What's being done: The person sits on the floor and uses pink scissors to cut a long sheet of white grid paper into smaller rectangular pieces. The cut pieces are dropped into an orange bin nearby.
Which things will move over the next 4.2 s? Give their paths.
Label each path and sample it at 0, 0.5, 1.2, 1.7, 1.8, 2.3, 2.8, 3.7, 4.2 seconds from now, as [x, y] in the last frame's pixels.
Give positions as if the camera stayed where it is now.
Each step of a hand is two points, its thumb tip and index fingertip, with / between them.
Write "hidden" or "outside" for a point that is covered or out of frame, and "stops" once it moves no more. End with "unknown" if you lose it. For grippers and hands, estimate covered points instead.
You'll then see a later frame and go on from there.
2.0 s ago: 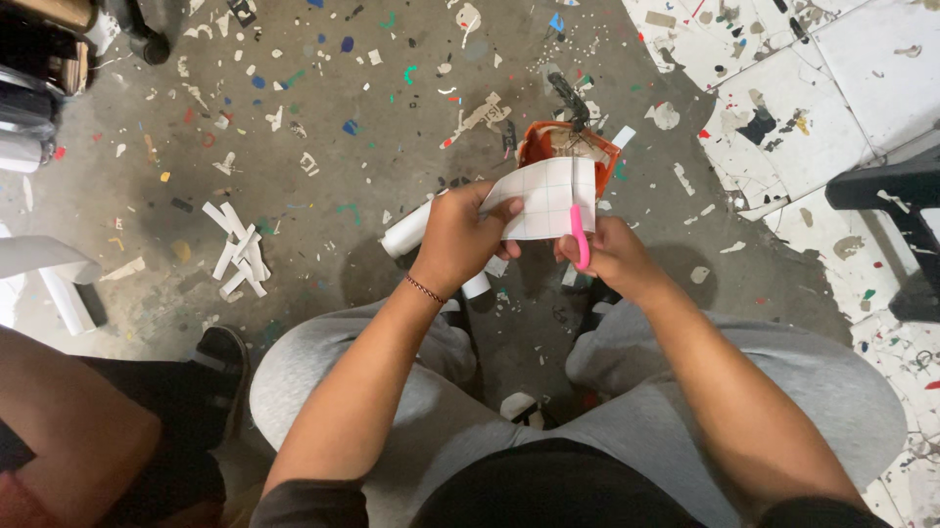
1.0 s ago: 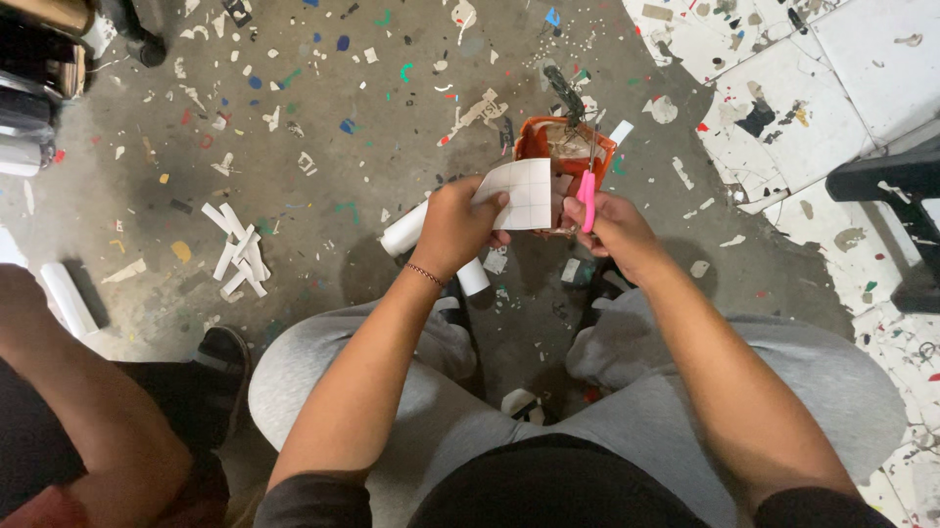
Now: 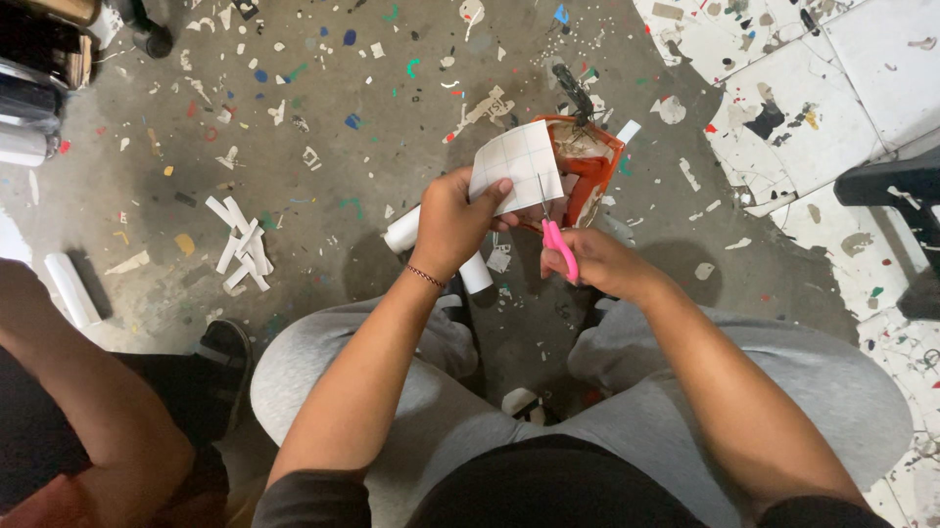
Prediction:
pink scissors: [551, 230] [550, 229] [554, 224] [569, 224] [566, 223] [571, 218] [579, 205] [550, 232] [554, 230]
white grid paper sheet: [519, 167] [516, 166] [526, 177] [537, 193] [536, 191] [534, 201] [520, 172] [529, 167] [536, 181]
left hand: [508, 182]/[510, 185] [507, 181]/[508, 186] [521, 193]/[518, 202] [533, 208]/[534, 209] [532, 208]/[532, 212] [536, 212]/[533, 220] [514, 189]/[518, 181] [521, 193]/[523, 189] [529, 202]/[533, 203]
right hand: [545, 257]/[550, 275] [549, 265]/[556, 271] [548, 256]/[554, 265] [559, 254]/[559, 264] [557, 253]/[558, 261] [560, 246]/[561, 258] [564, 232]/[563, 248] [548, 265]/[554, 278] [549, 262]/[553, 274]

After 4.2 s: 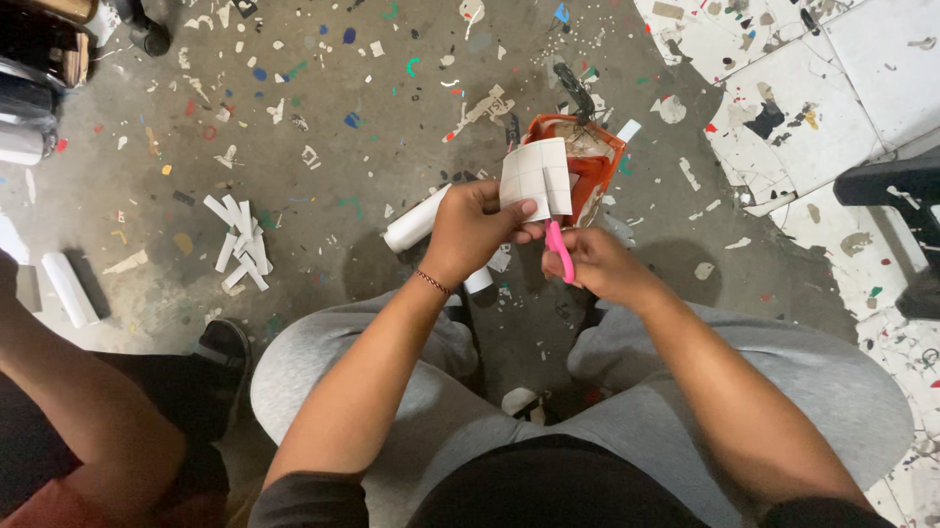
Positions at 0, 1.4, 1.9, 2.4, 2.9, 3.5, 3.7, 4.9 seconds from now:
pink scissors: [554, 230] [575, 228] [580, 213] [578, 221] [561, 235] [561, 236] [565, 237] [565, 244]
white grid paper sheet: [536, 180] [559, 205] [553, 203] [532, 147] [549, 166] [550, 164] [555, 175] [557, 198]
left hand: [528, 201]/[533, 203] [546, 208]/[542, 213] [552, 203]/[552, 209] [524, 179]/[530, 165] [537, 199]/[537, 190] [534, 198]/[498, 183] [540, 208]/[505, 191] [546, 202]/[547, 213]
right hand: [549, 262]/[552, 274] [563, 254]/[557, 251] [572, 241]/[574, 253] [567, 246]/[573, 262] [552, 261]/[565, 278] [557, 270]/[565, 282] stops

